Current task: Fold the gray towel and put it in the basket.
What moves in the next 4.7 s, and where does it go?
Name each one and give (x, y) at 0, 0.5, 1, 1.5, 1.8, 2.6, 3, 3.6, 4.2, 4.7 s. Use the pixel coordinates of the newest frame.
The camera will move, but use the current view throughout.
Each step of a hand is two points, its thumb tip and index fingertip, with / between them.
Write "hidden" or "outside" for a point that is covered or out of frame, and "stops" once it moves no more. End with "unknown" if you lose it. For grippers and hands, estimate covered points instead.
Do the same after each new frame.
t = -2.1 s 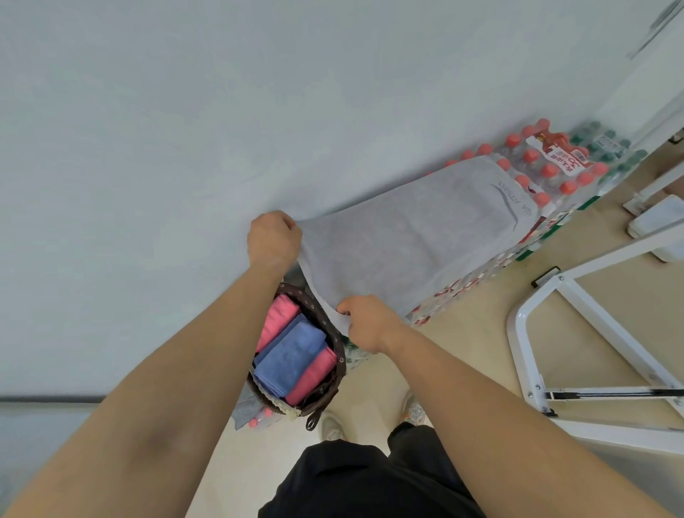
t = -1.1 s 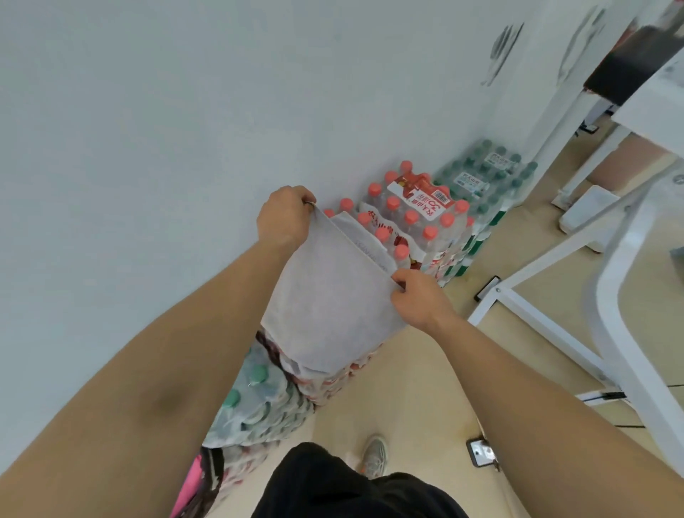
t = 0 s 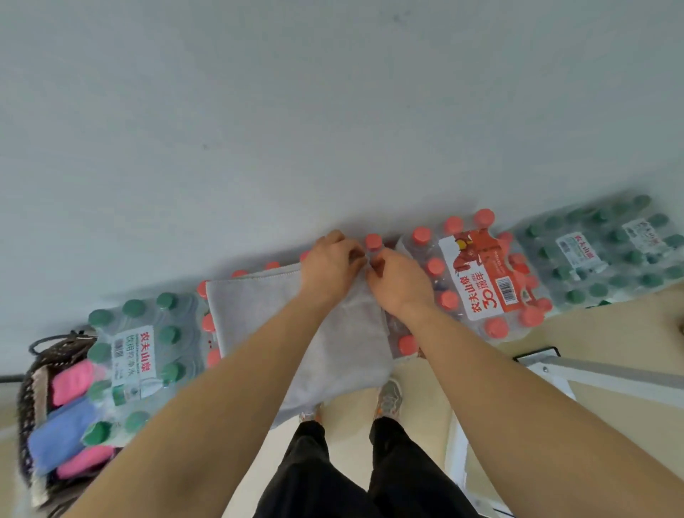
gray towel: (315, 336) (318, 340) (325, 336) (314, 341) (305, 337) (290, 338) (280, 332) (231, 314) (249, 380) (281, 470)
left hand: (360, 259)/(358, 258) (358, 253)/(354, 251) (357, 254)/(356, 245) (329, 262)/(321, 259) (255, 285)/(250, 276) (172, 293)/(162, 298) (127, 279)/(137, 277) (41, 270)/(58, 258) (59, 351)/(80, 344) (55, 402)/(69, 405)
right hand: (370, 269)/(371, 267) (373, 256)/(370, 251) (363, 256)/(356, 258) (345, 251)/(338, 253) (342, 225)/(336, 227) (350, 223)/(344, 215) (358, 210)/(350, 206) (329, 182)/(328, 184) (354, 268)/(355, 270) (398, 306)/(398, 311)

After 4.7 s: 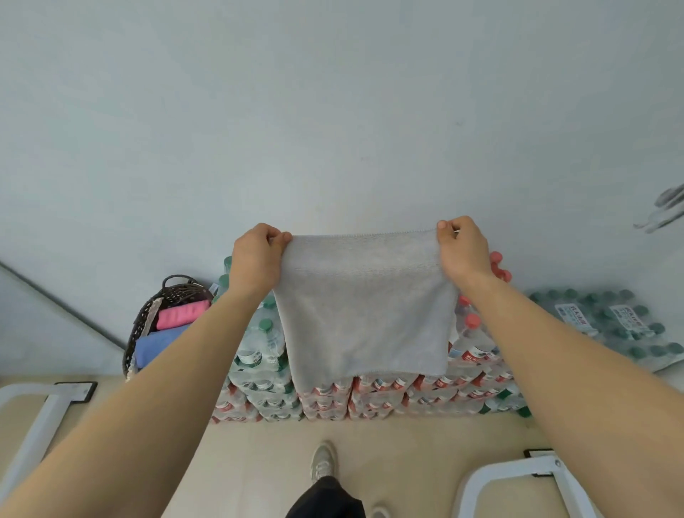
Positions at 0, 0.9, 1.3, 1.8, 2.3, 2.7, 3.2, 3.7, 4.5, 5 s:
gray towel: (366, 308) (354, 269) (357, 286) (364, 297) (362, 303) (357, 305) (358, 306) (362, 288) (325, 280) (316, 273)
left hand: (283, 230)/(280, 239) (297, 214)/(296, 217) (304, 249)/(301, 252) (309, 301)/(305, 300) (316, 314)/(311, 313) (345, 292)/(333, 270) (322, 286)/(319, 274) (326, 265)/(317, 263) (285, 260)/(276, 266) (308, 243)/(299, 242)
right hand: (446, 220)/(444, 230) (406, 205)/(408, 210) (414, 239)/(414, 246) (420, 304)/(425, 306) (415, 313)/(421, 309) (364, 293)/(368, 269) (390, 286)/(390, 273) (399, 267)/(399, 258) (329, 292)/(321, 271) (313, 304)/(304, 284)

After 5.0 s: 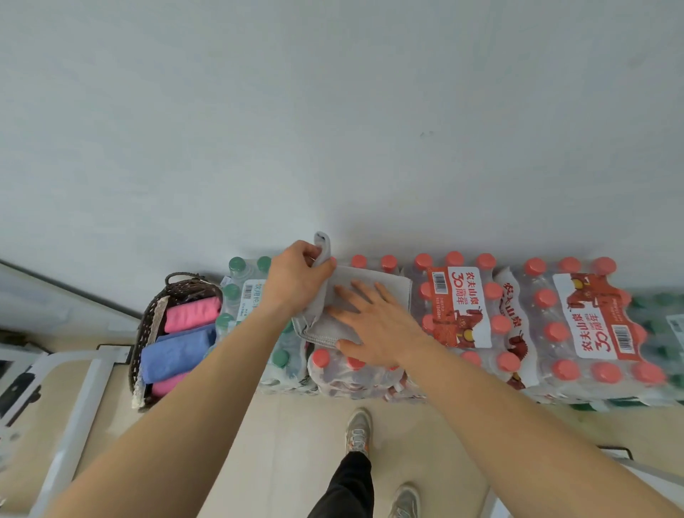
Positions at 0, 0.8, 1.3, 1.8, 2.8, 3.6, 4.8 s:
gray towel: (344, 299) (365, 305) (371, 304) (372, 306) (330, 307) (322, 302) (344, 307)
left hand: (333, 259)/(320, 256) (405, 302)/(402, 297) (364, 291)/(364, 270) (368, 304)/(355, 269) (323, 292)/(310, 287) (328, 289)/(318, 275) (340, 306)/(342, 310)
right hand: (340, 342)/(329, 307) (424, 356)/(419, 327) (376, 313)/(383, 280) (376, 318)/(387, 281) (344, 350)/(327, 318) (339, 352)/(309, 315) (366, 313)/(347, 279)

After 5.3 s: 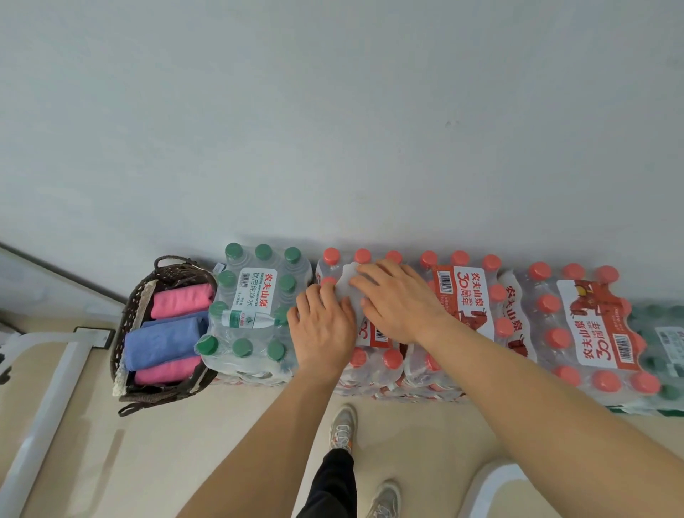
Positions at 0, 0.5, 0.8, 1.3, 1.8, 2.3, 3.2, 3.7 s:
gray towel: (353, 301) (351, 302) (348, 306) (312, 330) (156, 291) (157, 299) (170, 305) (171, 305)
left hand: (339, 300)/(326, 288) (342, 298)/(325, 289) (346, 302)/(321, 306) (318, 334)/(286, 336) (141, 294)/(122, 283) (143, 300)/(125, 291) (160, 332)/(155, 305) (168, 332)/(160, 301)
right hand: (365, 298)/(359, 282) (346, 278)/(338, 265) (345, 292)/(341, 277) (326, 333)/(326, 310) (176, 281)/(180, 255) (178, 297)/(181, 280) (175, 340)/(179, 301) (177, 342)/(182, 302)

